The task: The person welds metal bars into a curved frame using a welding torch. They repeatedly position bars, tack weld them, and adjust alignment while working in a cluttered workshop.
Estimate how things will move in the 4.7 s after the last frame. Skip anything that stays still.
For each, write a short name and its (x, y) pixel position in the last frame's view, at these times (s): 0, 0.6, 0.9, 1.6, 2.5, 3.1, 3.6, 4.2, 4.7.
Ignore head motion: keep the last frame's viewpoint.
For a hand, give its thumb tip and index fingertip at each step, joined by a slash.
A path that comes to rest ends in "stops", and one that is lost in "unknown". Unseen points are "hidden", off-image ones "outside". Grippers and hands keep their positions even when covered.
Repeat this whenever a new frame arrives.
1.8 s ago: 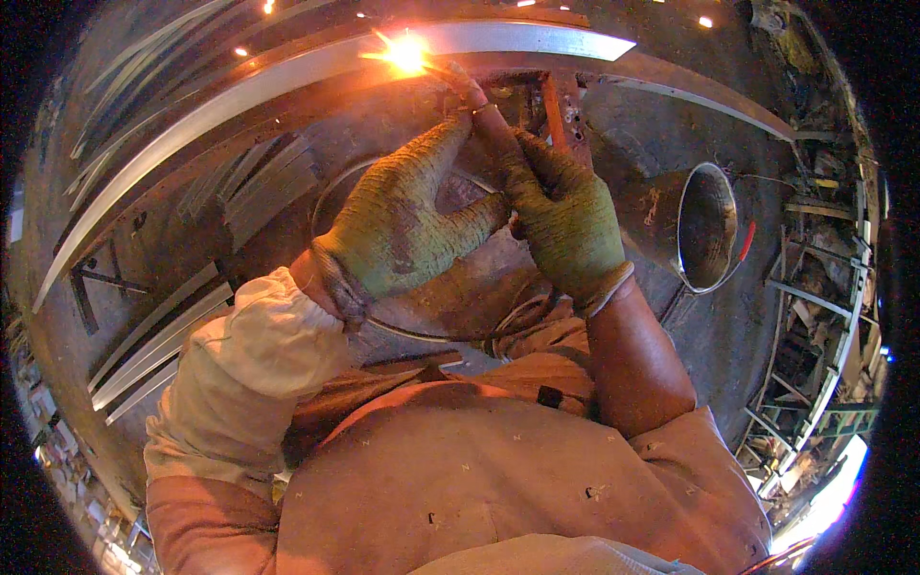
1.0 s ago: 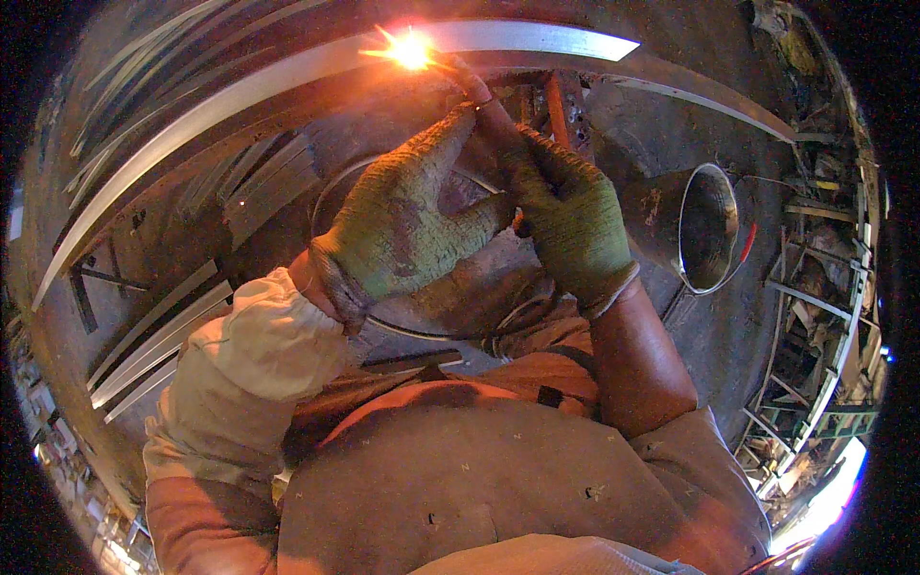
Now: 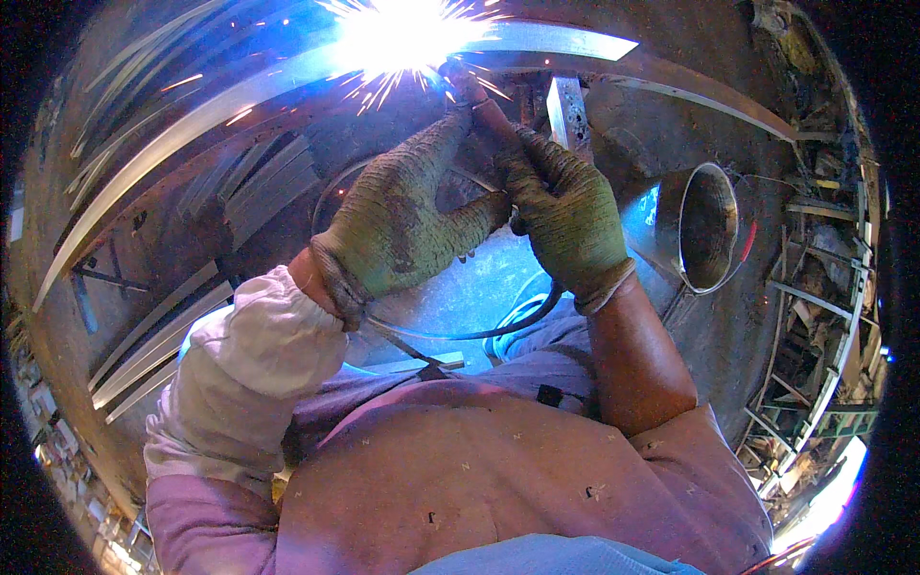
left hand: (504, 215)/(488, 127) (507, 215)/(492, 115) (505, 213)/(487, 122) (503, 211)/(489, 121) (503, 208)/(489, 104) (492, 197)/(479, 99) (498, 206)/(480, 102) (504, 213)/(487, 112) (497, 214)/(483, 113)
right hand: (500, 165)/(486, 136) (499, 156)/(490, 139) (502, 158)/(498, 134) (502, 158)/(502, 132) (500, 149)/(504, 131) (501, 149)/(494, 133) stops

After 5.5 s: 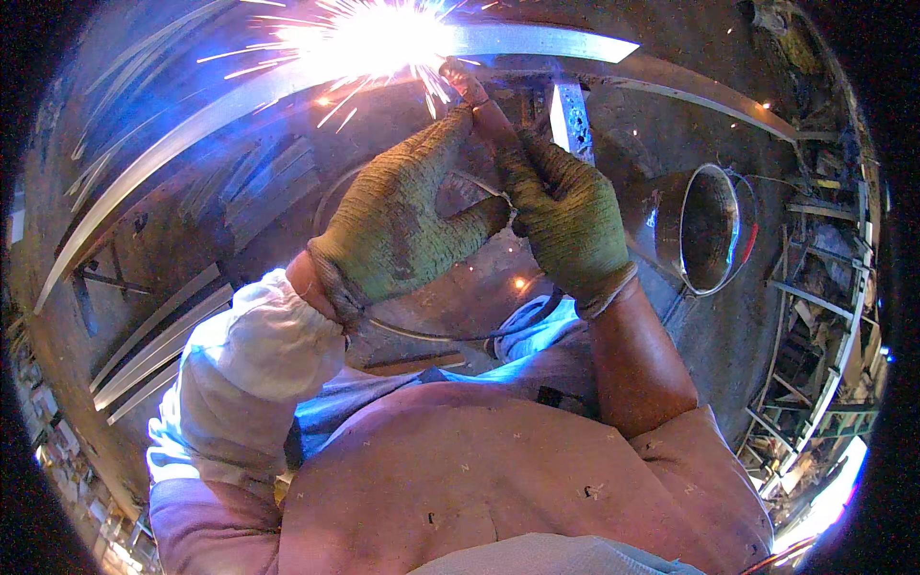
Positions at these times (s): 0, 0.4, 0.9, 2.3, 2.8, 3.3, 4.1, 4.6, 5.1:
red-handled welding torch: (493, 121) (492, 124) (495, 123) (490, 126) (492, 127) (495, 129) (494, 131) (493, 130) (537, 98)
left hand: (497, 213)/(484, 121) (486, 216)/(481, 136) (498, 208)/(492, 111) (492, 220)/(489, 110) (488, 214)/(480, 120) (498, 219)/(492, 122) (499, 223)/(500, 125) (495, 221)/(494, 125) (439, 182)/(458, 109)
right hand: (499, 162)/(499, 142) (499, 168)/(498, 146) (508, 165)/(506, 146) (498, 166)/(498, 140) (499, 159)/(492, 147) (499, 165)/(492, 146) (499, 169)/(498, 145) (497, 170)/(494, 152) (543, 137)/(537, 108)

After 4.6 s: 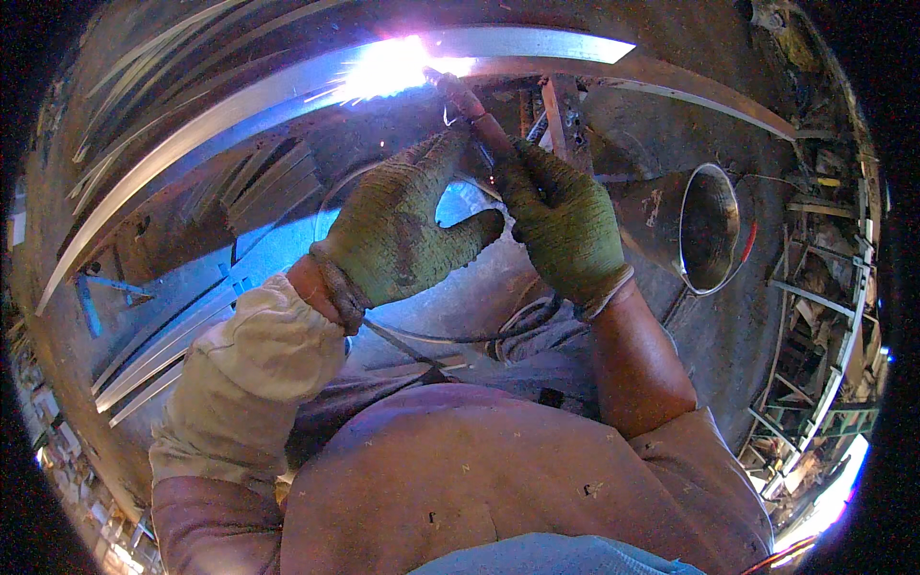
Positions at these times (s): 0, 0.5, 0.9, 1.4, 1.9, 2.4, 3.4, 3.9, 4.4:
red-handled welding torch: (490, 132) (533, 100) (536, 91) (545, 92) (535, 89) (546, 84) (537, 87) (532, 94) (533, 100)
long silver metal bar: (331, 68) (331, 68) (314, 68) (315, 76) (321, 80) (325, 90) (319, 67) stops
left hand: (493, 222)/(491, 127) (437, 184)/(455, 112) (266, 110)/(265, 57) (255, 113)/(253, 79) (276, 123)/(270, 75) (260, 131)/(266, 76) (265, 99)/(274, 59) (262, 112)/(270, 61) (264, 109)/(274, 58)
right hand: (495, 172)/(491, 155) (539, 139)/(533, 110) (540, 132)/(534, 109) (547, 131)/(538, 111) (538, 138)/(535, 98) (550, 119)/(540, 98) (538, 124)/(534, 98) (534, 131)/(526, 117) (537, 139)/(521, 119)

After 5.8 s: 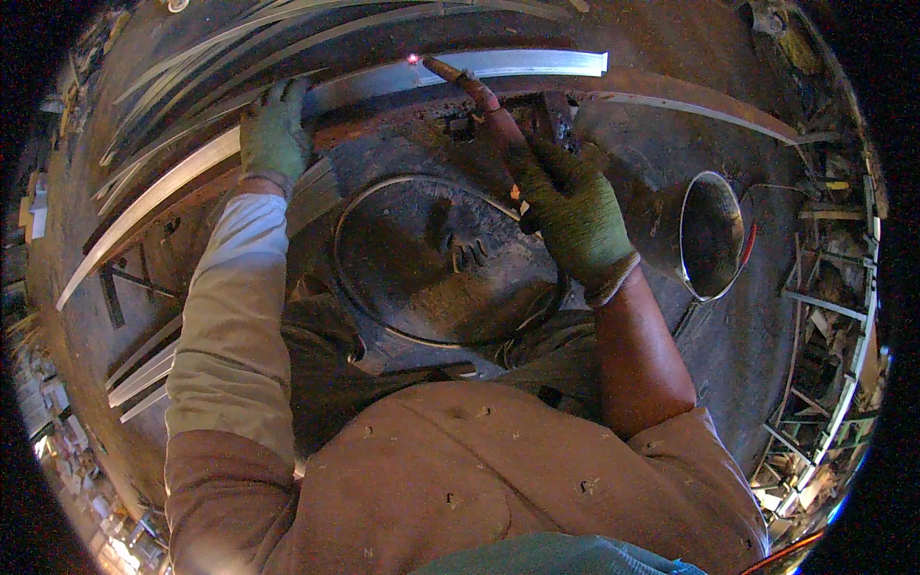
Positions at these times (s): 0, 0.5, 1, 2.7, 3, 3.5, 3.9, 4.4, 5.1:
red-handled welding torch: (503, 129) (495, 129) (488, 128) stops
left hand: (294, 125)/(302, 78) (358, 127)/(349, 64) (487, 194)/(473, 121) (487, 201)/(474, 111) (492, 203)/(478, 124) (489, 205)/(469, 112) (488, 210)/(470, 117) (492, 212)/(471, 120) (491, 214)/(473, 127)

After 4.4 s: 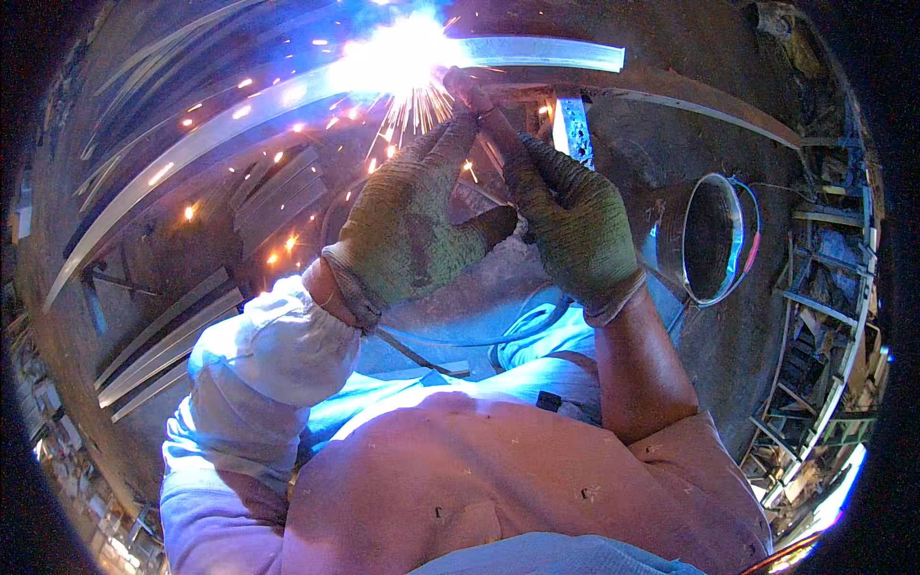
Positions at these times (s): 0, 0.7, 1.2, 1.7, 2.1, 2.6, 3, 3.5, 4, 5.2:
red-handled welding torch: (497, 126) (497, 128) (498, 130) (499, 135) (499, 136) (499, 139) (499, 137) (497, 136) (500, 137) (558, 103)
left hand: (502, 221)/(483, 117) (501, 223)/(484, 123) (496, 226)/(490, 110) (501, 230)/(491, 122) (501, 227)/(486, 116) (498, 227)/(499, 115) (498, 234)/(492, 115) (498, 231)/(485, 120) (497, 231)/(487, 125) (262, 115)/(261, 77)
right hand: (505, 171)/(501, 148) (504, 166)/(494, 142) (509, 174)/(503, 150) (511, 177)/(508, 155) (508, 173)/(500, 139) (509, 176)/(504, 155) (508, 175)/(502, 153) (502, 178)/(500, 151) (509, 180)/(506, 158) (567, 124)/(543, 109)

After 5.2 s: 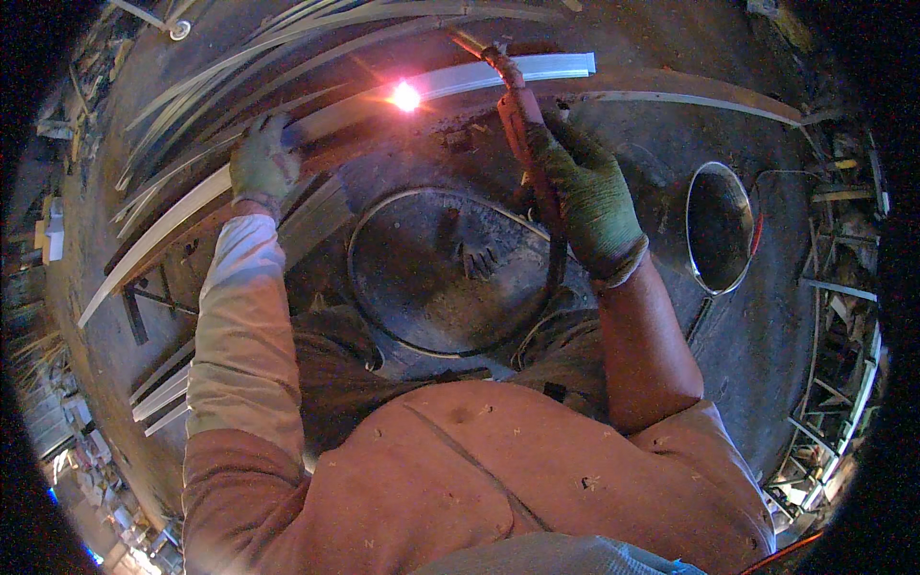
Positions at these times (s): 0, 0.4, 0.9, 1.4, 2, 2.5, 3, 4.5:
red-handled welding torch: (520, 112) (516, 114) (513, 117) (504, 121) (501, 122) (488, 127) (509, 119) (486, 140)
left hand: (287, 149)/(282, 116) (296, 159)/(289, 129) (297, 151)/(289, 129) (295, 140)/(287, 121) (290, 151)/(289, 111) (350, 158)/(342, 94) (298, 164)/(284, 122) (460, 221)/(454, 137)
right hand: (525, 128)/(512, 120) (520, 132)/(505, 114) (517, 135)/(504, 133) (503, 139)/(496, 135) (498, 142)/(492, 138) (488, 151)/(489, 139) (505, 152)/(503, 134) (488, 159)/(491, 152)

